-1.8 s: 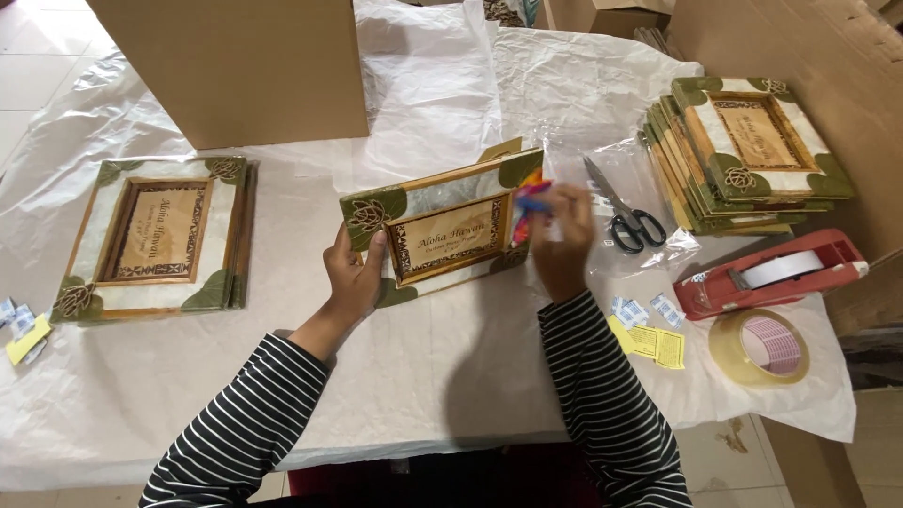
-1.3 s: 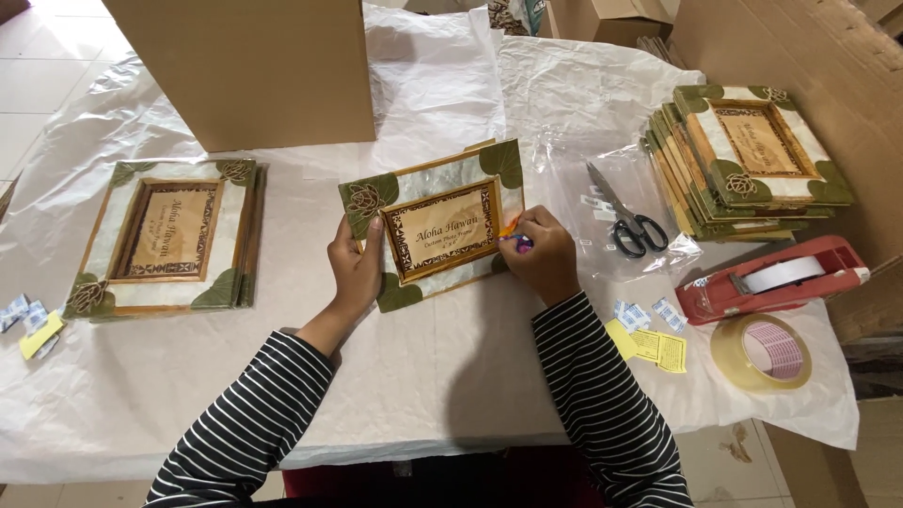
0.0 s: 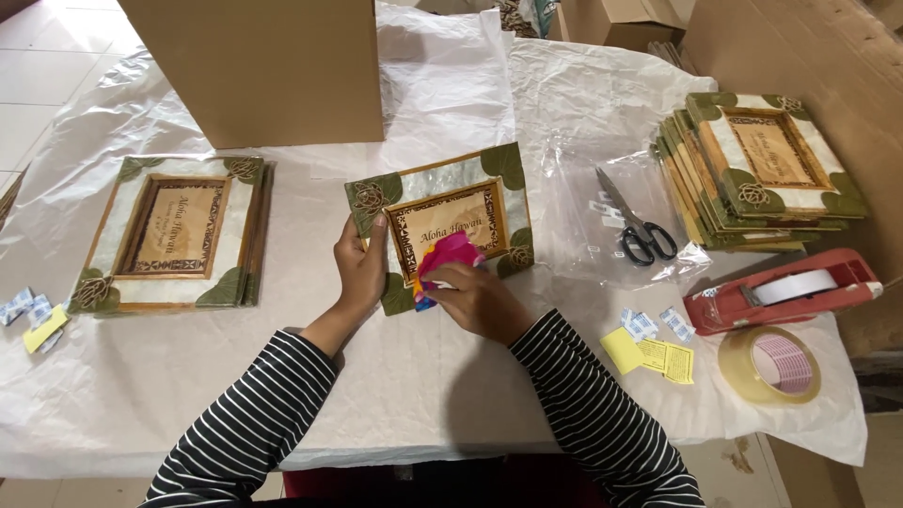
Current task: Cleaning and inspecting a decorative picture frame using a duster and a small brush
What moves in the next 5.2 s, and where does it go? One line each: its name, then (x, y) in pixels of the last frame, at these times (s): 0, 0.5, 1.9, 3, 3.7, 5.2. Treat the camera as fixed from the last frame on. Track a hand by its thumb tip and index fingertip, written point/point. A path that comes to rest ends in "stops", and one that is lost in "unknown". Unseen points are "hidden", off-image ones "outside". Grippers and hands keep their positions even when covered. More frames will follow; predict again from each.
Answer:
green-cornered decorative picture frame: (443, 227) (441, 228) (442, 227) (444, 229) (451, 232) (463, 249)
multicolored dusting cloth: (444, 264) (503, 256) (521, 232) (523, 227) (533, 226) (558, 233)
left hand: (379, 218)/(385, 210) (377, 219)/(382, 206) (380, 222)/(382, 210) (379, 220)/(385, 209) (383, 232)/(380, 210) (389, 239)/(392, 224)
right hand: (436, 294)/(428, 295) (503, 280)/(501, 272) (525, 238)/(523, 236) (518, 226)/(531, 204) (537, 220)/(526, 215) (579, 214)/(549, 226)

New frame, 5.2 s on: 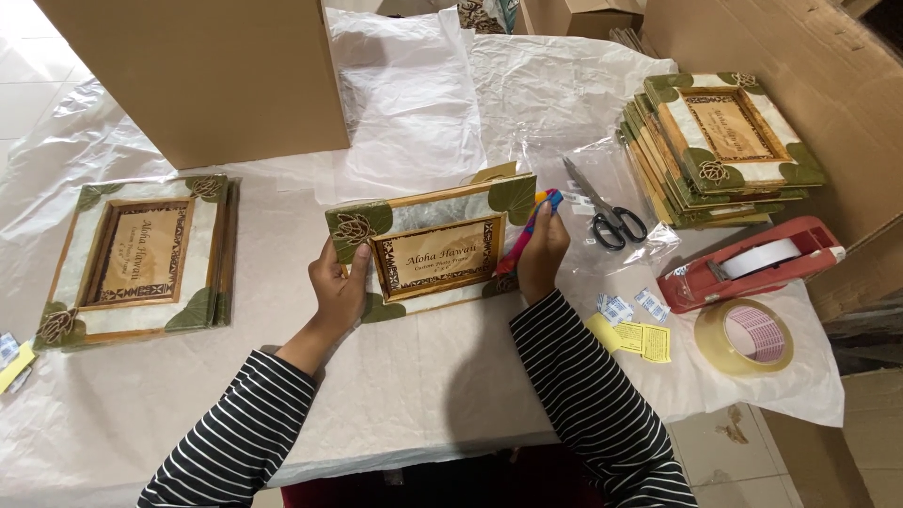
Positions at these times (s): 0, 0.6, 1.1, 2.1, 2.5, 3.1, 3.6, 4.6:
green-cornered decorative picture frame: (437, 250) (453, 228) (402, 232) (398, 271) (413, 268) (421, 259) stops
multicolored dusting cloth: (531, 226) (545, 223) (495, 282) (516, 282) (438, 287) (423, 280) (427, 284) (461, 246)
left hand: (361, 247)/(363, 231) (383, 242)/(355, 211) (383, 263)/(388, 219) (377, 286)/(381, 261) (396, 300)/(399, 291) (389, 280)/(399, 266) (359, 246)/(393, 284) (362, 248)/(379, 279)
right hand: (548, 206)/(521, 219) (533, 207)/(528, 227) (463, 280)/(475, 280) (535, 286)/(545, 253) (452, 286)/(448, 288) (397, 335)/(382, 294) (403, 346)/(385, 295) (417, 298)/(432, 235)

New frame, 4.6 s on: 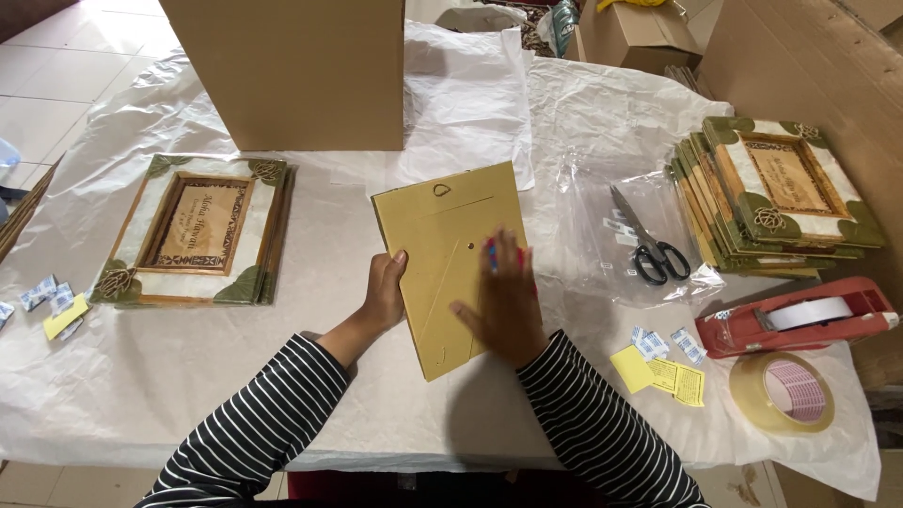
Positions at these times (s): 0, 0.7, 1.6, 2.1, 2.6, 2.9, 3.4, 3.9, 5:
green-cornered decorative picture frame: (454, 265) (469, 273) (493, 293) (525, 301) (541, 323) (524, 304) (551, 320) (561, 326) (461, 276)
multicolored dusting cloth: (502, 257) (519, 245) (502, 300) (523, 323) (496, 348) (480, 362) (456, 385) hidden (451, 298)
left hand: (406, 246)/(417, 278) (459, 308)/(453, 302) (462, 366)/(454, 345) (469, 392)/(464, 364) (474, 406)/(504, 350) (467, 387)/(452, 366) (478, 398)/(505, 341) (479, 395)/(497, 354) (422, 277)/(437, 286)
right hand: (451, 302)/(477, 242) (474, 288)/(515, 227) (464, 357)/(478, 298) (472, 370)/(510, 320) (507, 386)/(569, 342) (484, 371)/(534, 312) (454, 434)/(457, 402) (470, 406)/(491, 369) (455, 318)/(440, 281)

